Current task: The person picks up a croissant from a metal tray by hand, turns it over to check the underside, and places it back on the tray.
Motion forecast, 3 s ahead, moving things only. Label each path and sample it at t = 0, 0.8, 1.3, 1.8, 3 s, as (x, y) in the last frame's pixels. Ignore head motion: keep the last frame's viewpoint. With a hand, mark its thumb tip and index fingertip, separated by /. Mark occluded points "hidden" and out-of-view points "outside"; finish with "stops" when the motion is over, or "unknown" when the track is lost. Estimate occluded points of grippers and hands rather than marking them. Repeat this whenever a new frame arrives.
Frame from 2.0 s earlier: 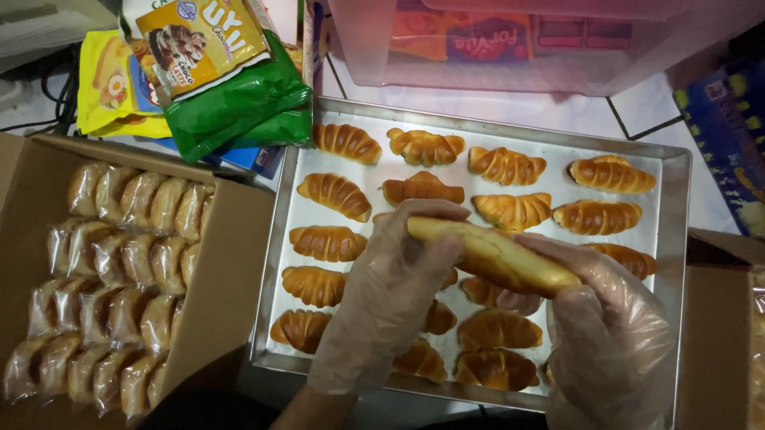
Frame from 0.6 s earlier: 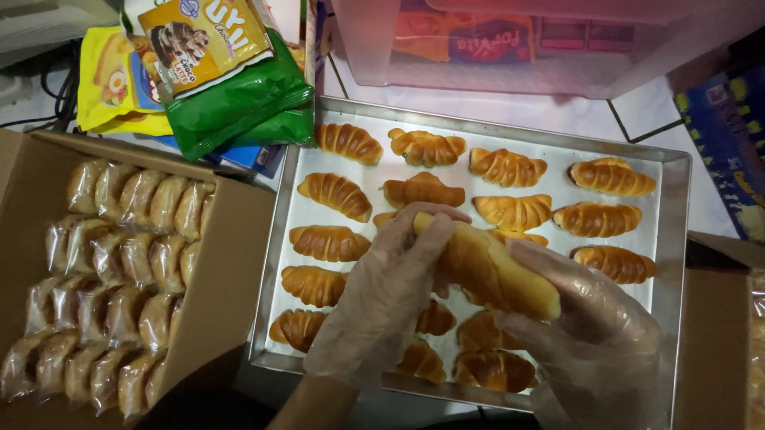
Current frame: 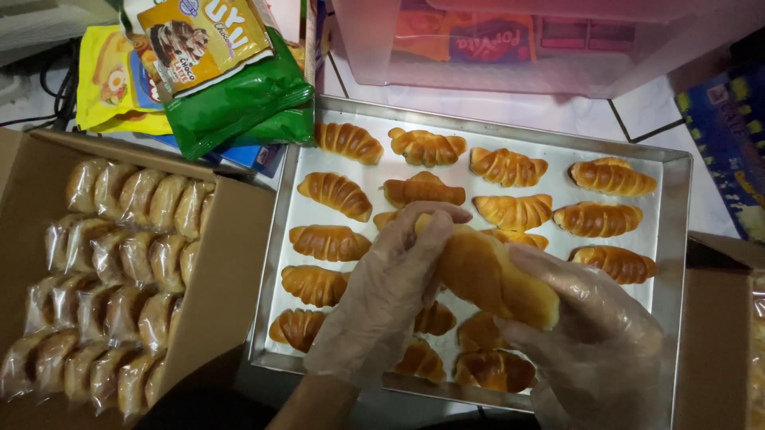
left hand: (443, 215)/(467, 226) (442, 216)/(476, 209) (440, 212)/(488, 220) (445, 212)/(487, 231) (449, 216)/(490, 239)
right hand: (495, 329)/(522, 257) (525, 324)/(533, 253) (525, 321)/(529, 253) (522, 318)/(526, 258) (508, 314)/(523, 264)

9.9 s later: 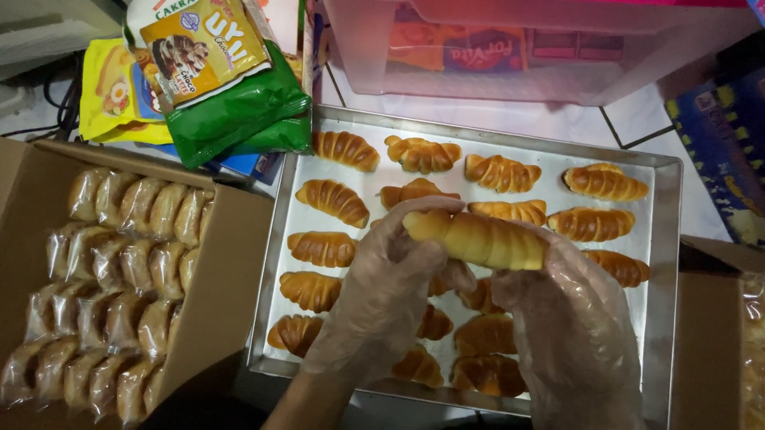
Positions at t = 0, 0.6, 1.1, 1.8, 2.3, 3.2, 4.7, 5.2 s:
golden croissant: (477, 240) (476, 240) (477, 239) (473, 241) (468, 242) (459, 244) (455, 260) (473, 279)
left hand: (443, 245)/(459, 203) (445, 237)/(454, 206) (437, 229)/(451, 208) (436, 229)/(451, 207) (443, 237)/(438, 190) (432, 233)/(427, 175) (418, 217)/(466, 201) (471, 291)/(478, 246)
right hand: (544, 380)/(503, 327) (535, 260)/(498, 229) (522, 262)/(504, 226) (508, 270)/(508, 229) (487, 278)/(507, 233) (492, 283)/(507, 238) (459, 289)/(519, 222) (458, 256)/(483, 236)

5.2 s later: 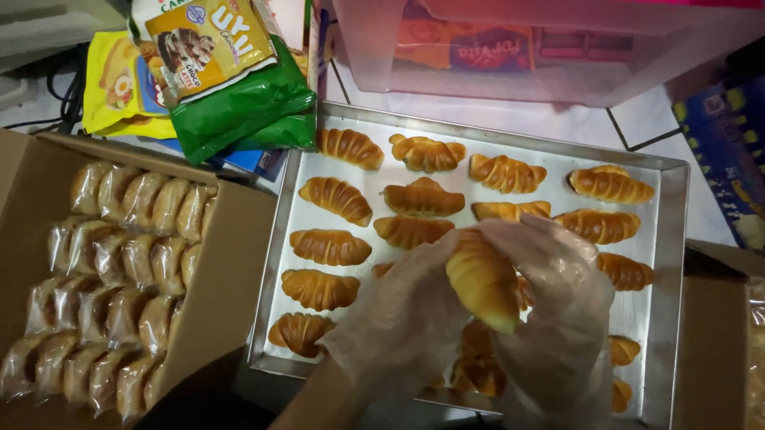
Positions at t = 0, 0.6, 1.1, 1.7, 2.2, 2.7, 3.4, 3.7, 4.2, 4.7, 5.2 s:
golden croissant: (483, 279) (492, 276) (490, 262) (475, 263) (478, 256) (478, 251) (475, 249) (478, 248) (478, 241) (481, 243) (480, 247)
left hand: (479, 291)/(488, 246) (455, 287)/(474, 244) (450, 238)/(492, 217) (435, 220)/(504, 244) (440, 232)/(519, 237) (427, 224)/(450, 223) (454, 246)/(477, 224) (463, 251)/(471, 217) (470, 260)/(470, 208) (478, 274)/(470, 212) (478, 277)/(470, 225)
right hand: (468, 256)/(494, 236) (461, 259)/(501, 229) (471, 260)/(500, 224) (464, 279)/(506, 228) (488, 263)/(519, 226) (487, 270)/(523, 229) (508, 274)/(527, 230) (515, 273)/(530, 227) (525, 269)/(539, 227) (542, 272)/(522, 235) (519, 272)/(521, 238)

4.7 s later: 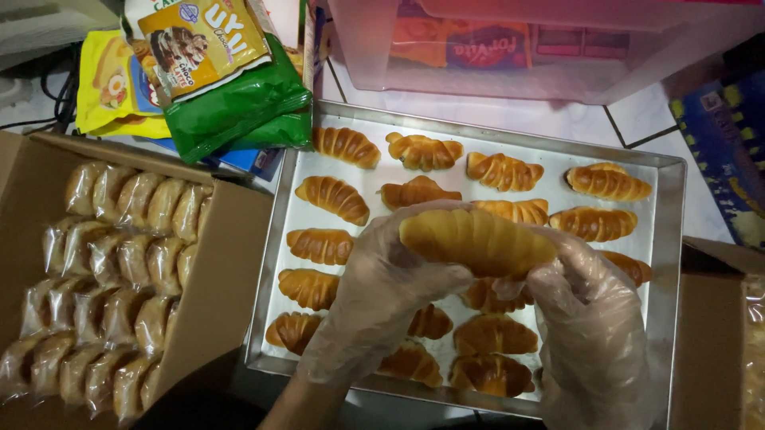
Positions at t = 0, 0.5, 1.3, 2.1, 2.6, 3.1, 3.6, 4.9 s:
golden croissant: (477, 242) (476, 246) (477, 248) (479, 252) (482, 264) (483, 270) (478, 271) (476, 258)
left hand: (474, 274)/(465, 212) (473, 277)/(465, 224) (469, 269)/(454, 200) (454, 236)/(455, 199) (452, 229)/(473, 218) (450, 233)/(483, 229) (444, 239)/(480, 227) (446, 244)/(456, 201)
right hand: (538, 271)/(518, 234) (515, 271)/(518, 236) (507, 290)/(531, 241) (485, 285)/(514, 239) (472, 289)/(503, 247) (464, 293)/(496, 247) (460, 294)/(491, 251) (472, 285)/(504, 243)

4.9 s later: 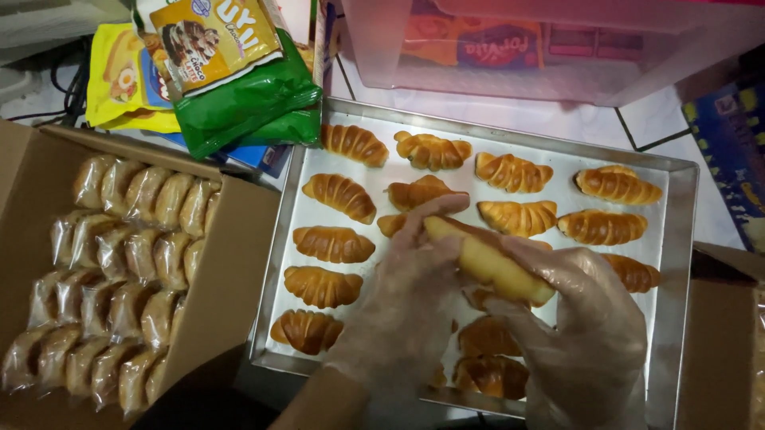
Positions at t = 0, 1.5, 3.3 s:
golden croissant: (489, 259) (481, 245) (481, 250)
left hand: (459, 245)/(469, 201) (448, 230)/(459, 215) (479, 272)/(464, 213)
right hand: (484, 287)/(518, 245) (503, 273)/(515, 251) (508, 234)/(480, 214)

